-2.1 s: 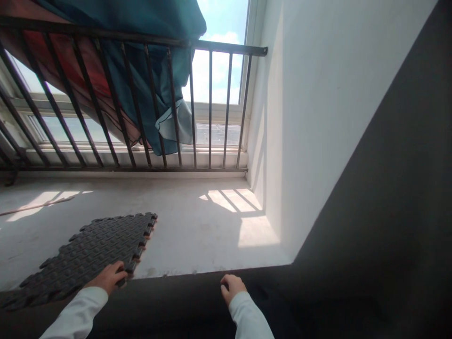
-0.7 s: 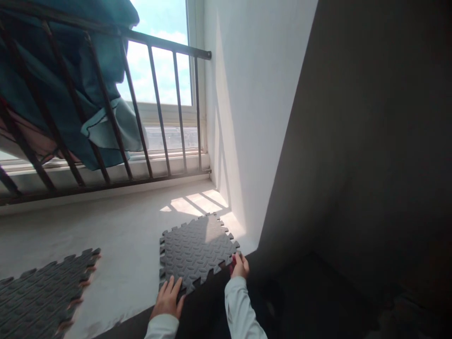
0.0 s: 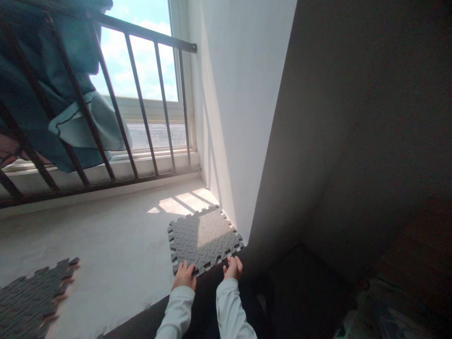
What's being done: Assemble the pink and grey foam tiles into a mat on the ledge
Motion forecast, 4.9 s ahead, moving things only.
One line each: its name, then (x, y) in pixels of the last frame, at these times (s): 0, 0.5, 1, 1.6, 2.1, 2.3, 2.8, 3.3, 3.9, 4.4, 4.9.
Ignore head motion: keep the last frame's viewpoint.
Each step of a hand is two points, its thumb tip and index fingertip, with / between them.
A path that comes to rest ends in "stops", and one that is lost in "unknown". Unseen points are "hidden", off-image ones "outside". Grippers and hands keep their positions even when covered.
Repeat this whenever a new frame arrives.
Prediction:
grey foam tile: (30, 301) (30, 301) (30, 301) (30, 301) (30, 301) outside outside (115, 285) (120, 281) (124, 276) (124, 273)
left hand: (190, 277)/(193, 264) (192, 274)/(192, 265) (190, 274)/(193, 265) (189, 275)/(194, 265) outside outside outside/(53, 320) (176, 274)/(179, 264) (176, 269)/(180, 261) (178, 271)/(181, 265) (180, 271)/(182, 267)
right hand: (229, 256)/(233, 255) (221, 258)/(225, 253) (213, 263)/(218, 251) (208, 269)/(215, 254) (209, 269)/(215, 257) (209, 268)/(215, 257) (210, 265)/(215, 256) (212, 266)/(218, 257) (209, 281)/(209, 256) (212, 279)/(209, 257) (204, 276)/(200, 270)

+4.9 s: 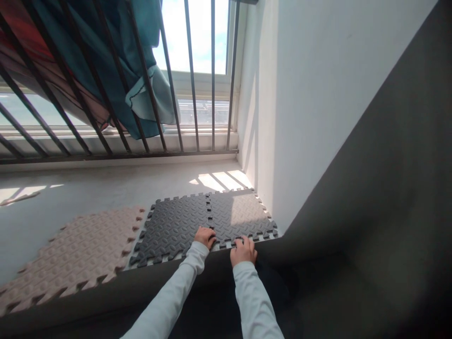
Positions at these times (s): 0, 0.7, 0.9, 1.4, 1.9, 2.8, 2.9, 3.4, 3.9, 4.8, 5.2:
left hand: (214, 238)/(215, 236) (209, 233)/(210, 223) (211, 236)/(212, 225) (213, 226)/(211, 216) (213, 215)/(206, 206) (213, 207)/(210, 201) (213, 206)/(211, 200) (211, 215)/(209, 203) (203, 245)/(201, 231) (171, 263)/(161, 249) (122, 279)/(115, 263)
right hand: (236, 250)/(232, 244) (221, 246)/(223, 238) (221, 246)/(223, 238) (233, 236)/(237, 227) (232, 237)/(236, 227) (231, 237)/(236, 228) (231, 237)/(236, 229) (231, 236)/(236, 228) (224, 242)/(224, 228) (208, 255)/(206, 244) (223, 246)/(228, 233)

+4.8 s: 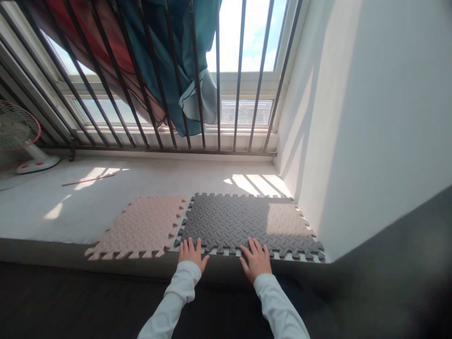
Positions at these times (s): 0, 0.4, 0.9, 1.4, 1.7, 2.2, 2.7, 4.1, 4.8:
pink foam tile: (143, 225) (143, 225) (139, 227) (175, 193) (198, 171) (258, 194) (262, 192) (261, 185) (263, 183)
left hand: (206, 256)/(197, 240) (167, 257)/(163, 242) (142, 258)/(151, 247) unknown
right hand: (241, 259)/(240, 247) (257, 254)/(262, 242) (261, 255)/(269, 243) (262, 257)/(268, 243) (262, 259)/(267, 244) (264, 252)/(268, 240) (285, 241)/(290, 231) stops

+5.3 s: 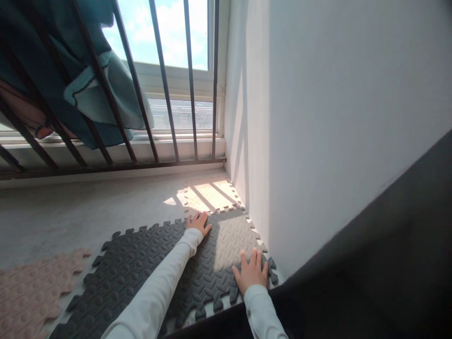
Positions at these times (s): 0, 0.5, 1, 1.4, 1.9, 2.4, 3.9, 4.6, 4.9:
pink foam tile: (30, 297) (30, 297) (30, 297) (30, 297) (30, 297) (30, 297) (23, 321) (107, 221) (154, 210)
left hand: (210, 224)/(209, 215) (221, 221)/(219, 211) (226, 219)/(223, 211) (234, 215)/(232, 208) (242, 213)/(237, 206) (241, 216)/(238, 208) outside (104, 222)/(106, 222) (171, 210)/(170, 212)
right hand: (234, 266)/(242, 252) (234, 267)/(242, 252) (234, 267)/(242, 252) (234, 267)/(242, 253) (234, 266)/(241, 253) (233, 266)/(242, 252) (233, 267)/(239, 256) (220, 281)/(221, 262) (221, 267)/(224, 251)

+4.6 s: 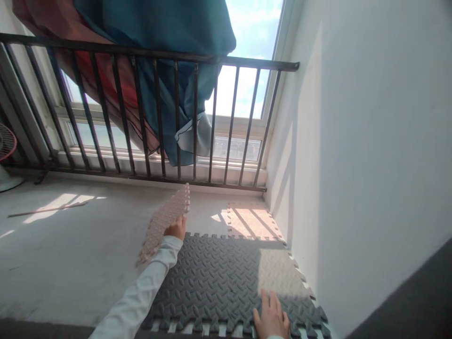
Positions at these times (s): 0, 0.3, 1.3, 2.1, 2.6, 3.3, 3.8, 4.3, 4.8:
pink foam tile: (165, 222) (203, 218) (209, 217) stops
left hand: (184, 220)/(182, 221) (221, 225)/(219, 227) (225, 227)/(227, 223) (226, 227)/(227, 229) unknown
right hand: (262, 310)/(262, 290) (262, 297)/(265, 281) stops

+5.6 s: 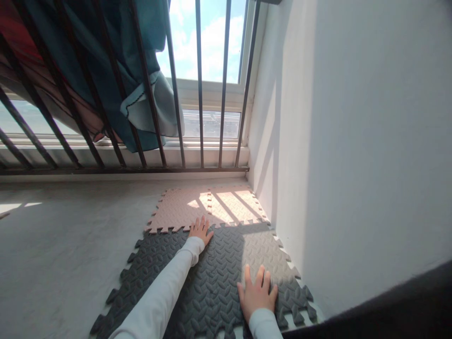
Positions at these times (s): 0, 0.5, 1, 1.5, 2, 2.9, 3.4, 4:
left hand: (211, 233)/(208, 222) (208, 238)/(204, 227) (193, 236)/(188, 227) (183, 235)/(179, 227) (168, 232)/(170, 232) (159, 237)/(161, 229) (156, 240)/(155, 232) (159, 238)/(157, 231)

